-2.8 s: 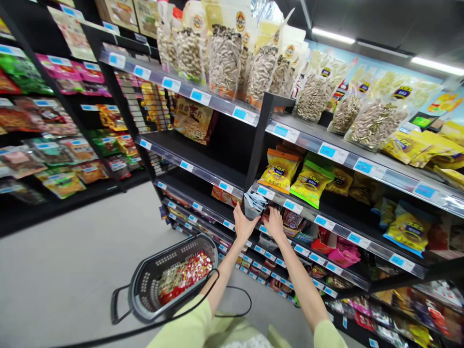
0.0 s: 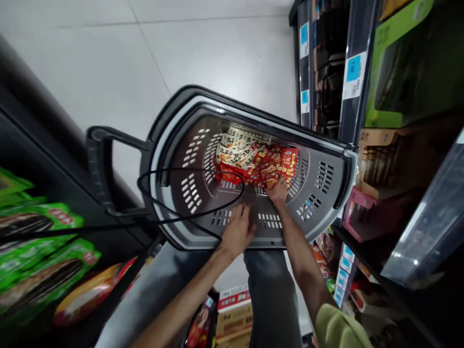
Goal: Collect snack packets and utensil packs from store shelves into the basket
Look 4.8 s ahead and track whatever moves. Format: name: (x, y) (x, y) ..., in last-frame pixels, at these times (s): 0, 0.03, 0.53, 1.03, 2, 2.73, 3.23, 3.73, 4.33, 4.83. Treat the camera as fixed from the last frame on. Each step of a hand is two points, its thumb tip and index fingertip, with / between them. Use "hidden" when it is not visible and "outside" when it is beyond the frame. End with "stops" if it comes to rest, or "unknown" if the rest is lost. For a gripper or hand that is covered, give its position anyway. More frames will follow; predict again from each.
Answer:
stack of red snack packets: (271, 171) (270, 171) (243, 207) (247, 210) (248, 212) (252, 212) (248, 215) outside hidden hidden
fanned bunch of red snack packets: (286, 161) (286, 161) (286, 161) (274, 165) (273, 165) (273, 165) (275, 165) hidden hidden hidden
left hand: (252, 221)/(255, 204) (253, 218)/(253, 201) (245, 198)/(238, 191) (250, 200)/(247, 196) (249, 202)/(245, 197) (254, 205)/(249, 200) (251, 213)/(245, 206) unknown
right hand: (266, 188)/(279, 176) (265, 190)/(279, 178) (262, 202)/(266, 184) (271, 182)/(278, 169) (273, 178)/(279, 177) (271, 184)/(272, 182) (277, 192)/(273, 189) outside unknown

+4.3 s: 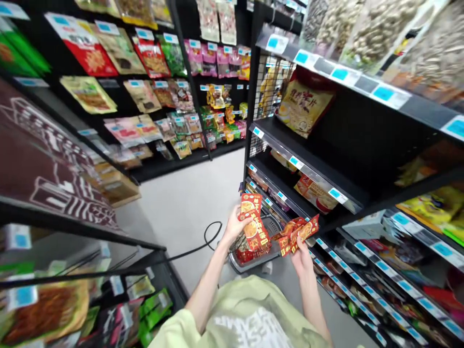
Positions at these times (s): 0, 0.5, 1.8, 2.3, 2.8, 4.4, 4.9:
stack of red snack packets: (253, 221) (282, 240) outside outside outside (359, 345) (356, 342)
fanned bunch of red snack packets: (298, 234) (324, 280) outside outside outside outside outside
left hand: (254, 218)/(246, 208) (289, 238)/(280, 224) outside/(414, 332) outside outside (361, 327)/(355, 338) (360, 331)/(351, 307)
right hand: (297, 236)/(294, 232) (311, 281)/(309, 273) outside outside outside outside outside

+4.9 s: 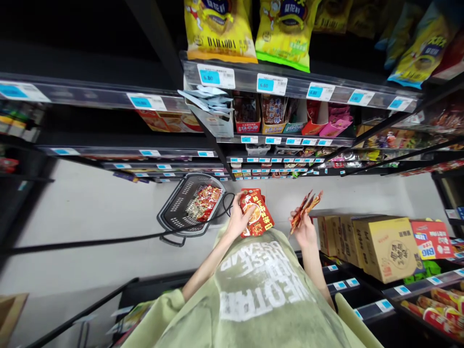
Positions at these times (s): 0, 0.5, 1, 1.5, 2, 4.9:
fanned bunch of red snack packets: (305, 210) (278, 213) (299, 215) (279, 224) (290, 213) hidden
left hand: (254, 205)/(247, 194) (254, 207)/(255, 206) (257, 206)/(261, 208) (248, 203)/(261, 209) (264, 212)/(264, 201) unknown
right hand: (301, 212)/(298, 210) (275, 218)/(275, 213) (292, 241)/(294, 235) (280, 230)/(274, 224) (288, 220)/(287, 214) unknown

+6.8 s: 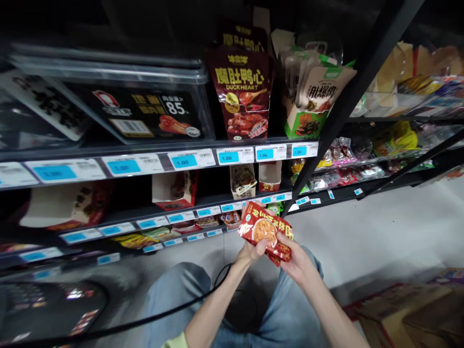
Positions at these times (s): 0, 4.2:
gray shopping basket: (51, 311) outside
left hand: (269, 237)/(272, 207) outside

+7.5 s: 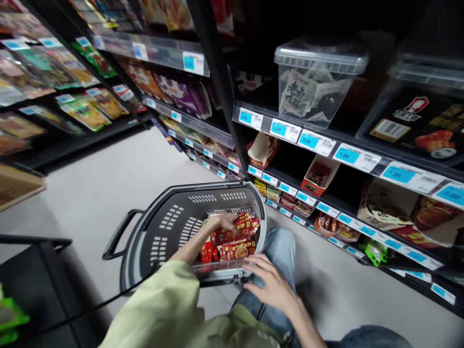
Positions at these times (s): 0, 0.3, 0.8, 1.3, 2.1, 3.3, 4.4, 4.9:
gray shopping basket: (194, 235) (235, 223) (235, 223) (235, 223) (235, 223) (235, 223) hidden hidden
stack of red snack packets: (243, 227) (274, 228) (329, 246) (326, 240) (322, 240) (326, 249) (430, 236) (445, 232)
single red snack packet: hidden hidden (333, 252) (393, 271) (417, 295) hidden hidden hidden
left hand: (238, 231)/(238, 223) (279, 233)/(283, 219) (328, 235)/(324, 231) (331, 236)/(321, 224) (329, 229)/(318, 223) (326, 240)/(323, 231) (446, 266)/(426, 238) (459, 241)/(444, 219)
right hand: (246, 285)/(242, 267) (300, 263)/(294, 247) (342, 252)/(340, 249) (381, 269)/(378, 263) (390, 275)/(387, 275) (334, 257)/(340, 245) (450, 301)/(439, 280) (449, 303)/(430, 282)

